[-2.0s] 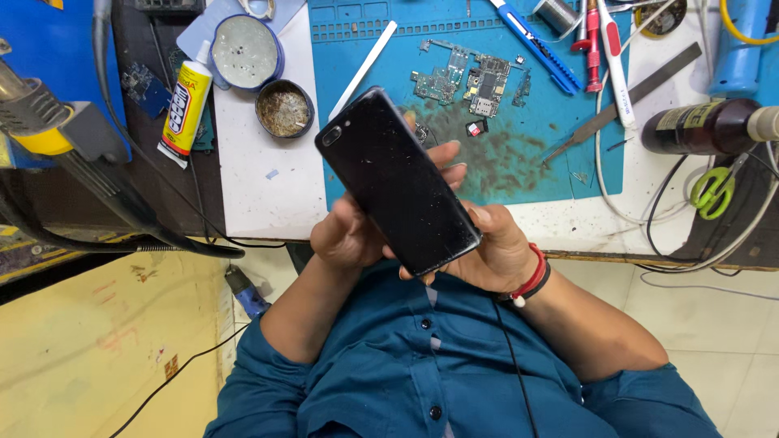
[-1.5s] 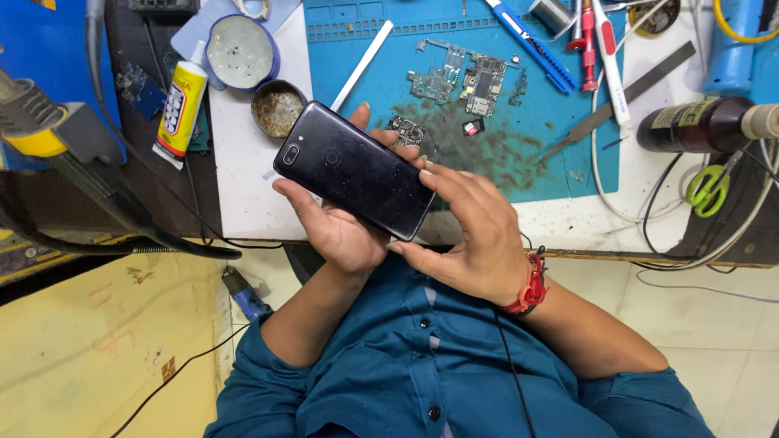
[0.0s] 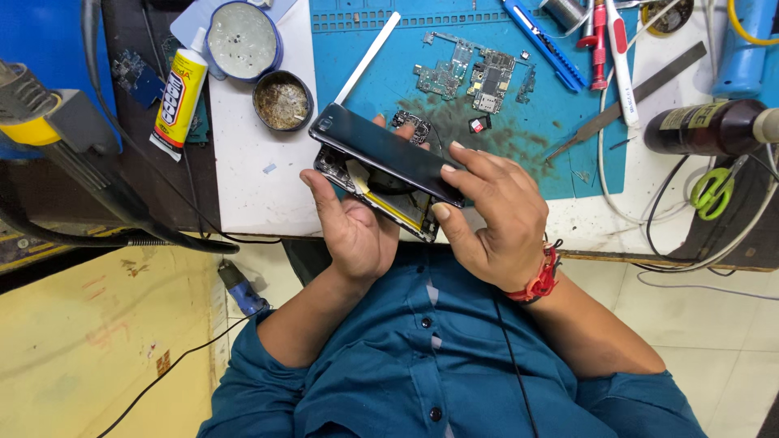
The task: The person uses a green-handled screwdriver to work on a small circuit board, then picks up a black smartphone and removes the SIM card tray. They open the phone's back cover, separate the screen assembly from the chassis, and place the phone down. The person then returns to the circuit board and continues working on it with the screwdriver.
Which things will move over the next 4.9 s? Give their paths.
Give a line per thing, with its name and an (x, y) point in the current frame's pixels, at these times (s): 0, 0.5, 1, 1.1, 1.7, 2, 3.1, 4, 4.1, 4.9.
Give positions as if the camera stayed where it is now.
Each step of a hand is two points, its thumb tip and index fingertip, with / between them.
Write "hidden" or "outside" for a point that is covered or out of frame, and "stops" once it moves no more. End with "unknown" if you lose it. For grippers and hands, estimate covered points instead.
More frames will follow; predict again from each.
black phone back cover: (389, 155) (393, 152) (396, 149) (396, 150) (391, 152) (399, 151) (533, 95) outside stops
phone body with screen and battery: (376, 195) (383, 194) (384, 187) (384, 188) (387, 192) (394, 191) (426, 210) (376, 198) (354, 197) (407, 172)
left hand: (302, 174)/(378, 123) (328, 175)/(395, 138) (343, 188)/(404, 155) (346, 187)/(412, 160) (353, 197)/(416, 155) (354, 198)/(420, 169) (334, 175)/(454, 153) (273, 182)/(391, 139) (250, 190)/(363, 141) (412, 170)/(431, 128)
right hand: (439, 207)/(452, 169) (424, 215)/(414, 188) (406, 218)/(406, 192) (407, 218)/(405, 193) (413, 217)/(414, 198) (418, 204)/(424, 190) (561, 87)/(553, 89) (464, 166)/(476, 144) (434, 190)/(441, 172) (443, 123)/(428, 116)

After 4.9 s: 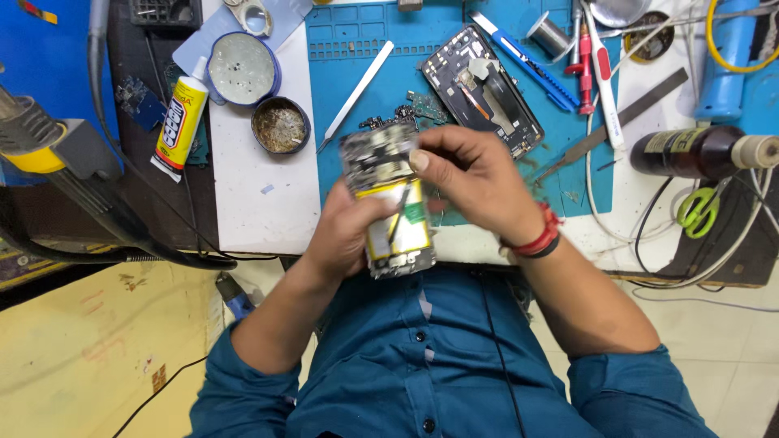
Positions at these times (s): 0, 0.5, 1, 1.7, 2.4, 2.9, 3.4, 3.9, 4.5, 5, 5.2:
phone body with screen and battery: (387, 201) (447, 79) (454, 95) (452, 99) (458, 95) (454, 98) stops
left hand: (391, 200)/(410, 157) (437, 83)/(453, 65) (439, 94)/(459, 83) stops
right hand: (420, 157)/(407, 148) (480, 39)/(476, 59) (486, 59)/(481, 63) (486, 63)/(481, 70) (489, 76)/(491, 72) (487, 75)/(487, 72) (482, 67)/(478, 65) stops

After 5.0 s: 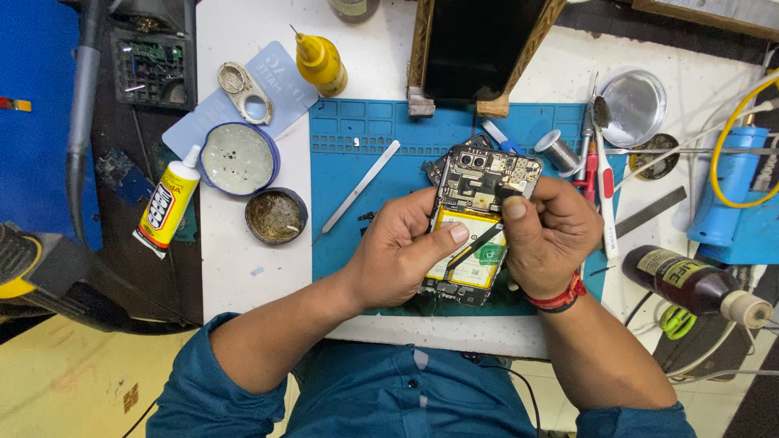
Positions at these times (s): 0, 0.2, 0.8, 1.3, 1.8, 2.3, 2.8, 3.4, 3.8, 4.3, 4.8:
black phone back cover: (436, 170) (436, 170) (436, 170) (436, 170) (436, 170) (436, 170) (499, 175) (494, 189) (454, 248) (434, 275) (432, 279)
phone body with screen and battery: (478, 225) (477, 225) (479, 224) (403, 263) (377, 309) (367, 294) (371, 295) (368, 288) (364, 284) stops
left hand: (463, 232)/(487, 212) (462, 232)/(486, 213) (463, 234)/(487, 215) (390, 275)/(409, 241) (374, 313)/(380, 288) (369, 305)/(370, 277) (373, 306)/(376, 276) (371, 300)/(371, 273) stops
right hand: (514, 201)/(510, 189) (514, 200)/(510, 189) (515, 197)/(511, 187) (564, 212)/(565, 193) (612, 215)/(620, 199) (593, 218)/(606, 201) (462, 282)/(543, 241) (483, 274)/(498, 243) (483, 334)/(471, 308) (464, 362)/(455, 340) (462, 366)/(456, 344)

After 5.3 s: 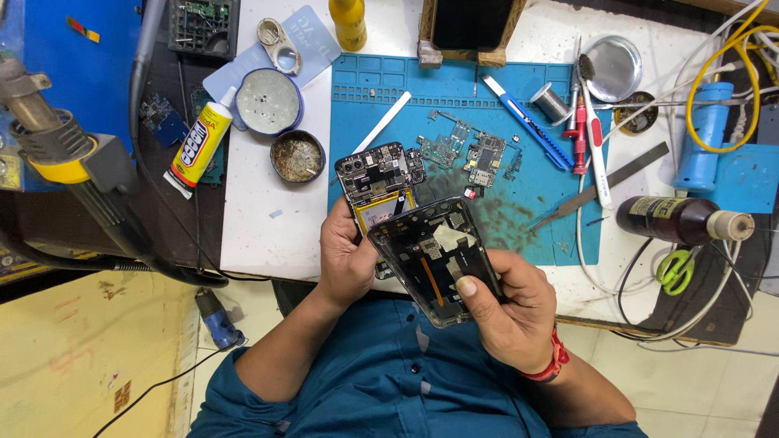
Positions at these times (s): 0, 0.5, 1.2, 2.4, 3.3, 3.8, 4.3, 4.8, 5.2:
black phone back cover: (437, 262) (434, 262) (491, 215) (514, 187) (517, 192) (520, 184) stops
phone body with screen and battery: (380, 208) (379, 208) (382, 218) (360, 222) (362, 232) (375, 240) (386, 248) (386, 246) (397, 235)
left hand: (386, 225)/(387, 201) (386, 225)/(386, 200) (357, 211)/(383, 194) (330, 194)/(372, 190) (331, 201)/(372, 194) (342, 207)/(385, 204) (355, 218)/(394, 211) (359, 217)/(397, 209) (382, 225)/(406, 208)
right hand: (466, 282)/(465, 263) (464, 281)/(464, 262) (538, 240)/(500, 216) (594, 264)/(503, 201) (594, 251)/(512, 183) (592, 237)/(516, 182) (586, 236)/(514, 182) (583, 234)/(514, 184) (578, 231)/(507, 183)

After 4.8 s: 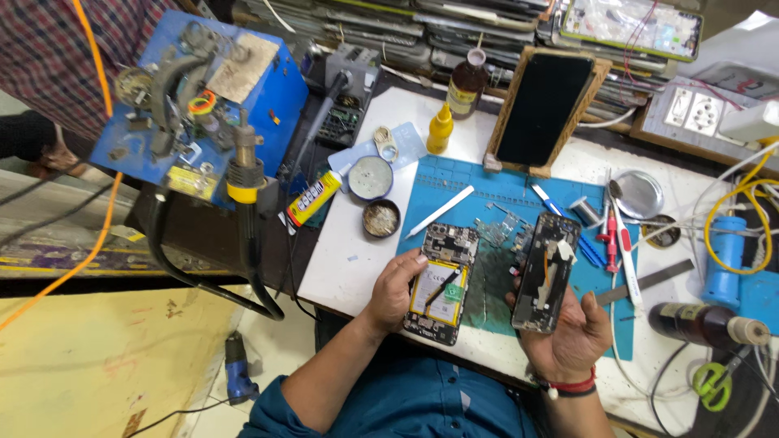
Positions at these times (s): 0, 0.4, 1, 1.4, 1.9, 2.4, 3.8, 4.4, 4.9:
left hand: (423, 257)/(451, 257) (438, 269)/(457, 260) stops

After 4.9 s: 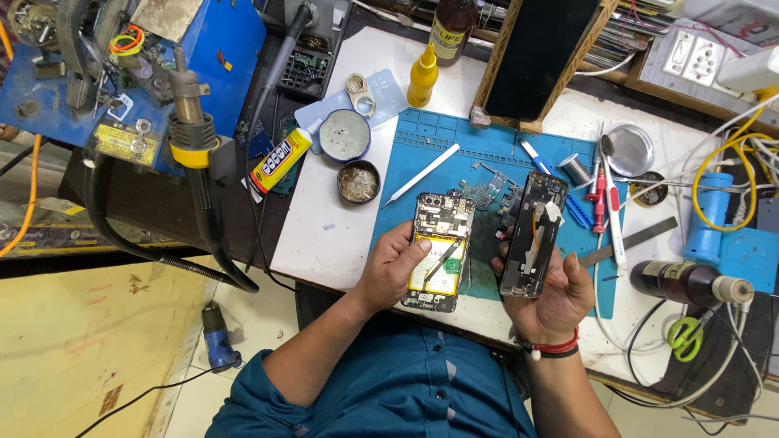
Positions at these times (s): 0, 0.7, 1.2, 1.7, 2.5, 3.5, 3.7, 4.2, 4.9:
black phone back cover: (534, 235) (535, 227) (521, 234) (504, 290) hidden hidden hidden hidden hidden
phone body with screen and battery: (438, 252) (405, 244) (456, 235) (526, 228) (515, 228) (292, 209) hidden hidden hidden
left hand: (428, 243)/(447, 236) (376, 218)/(419, 211) (467, 228)/(469, 187) (566, 264)/(528, 183) (555, 271)/(520, 189) (259, 168)/(275, 159) (195, 156)/(221, 141) (118, 149)/(182, 135) (415, 259)/(431, 261)
right hand: (577, 258)/(524, 221) (597, 266)/(527, 208) (562, 247)/(512, 216) (514, 273)/(507, 242) (488, 277)/(484, 261) (499, 225)/(495, 212) (509, 215)/(507, 205) (516, 236)/(519, 227) (499, 259)/(506, 246)

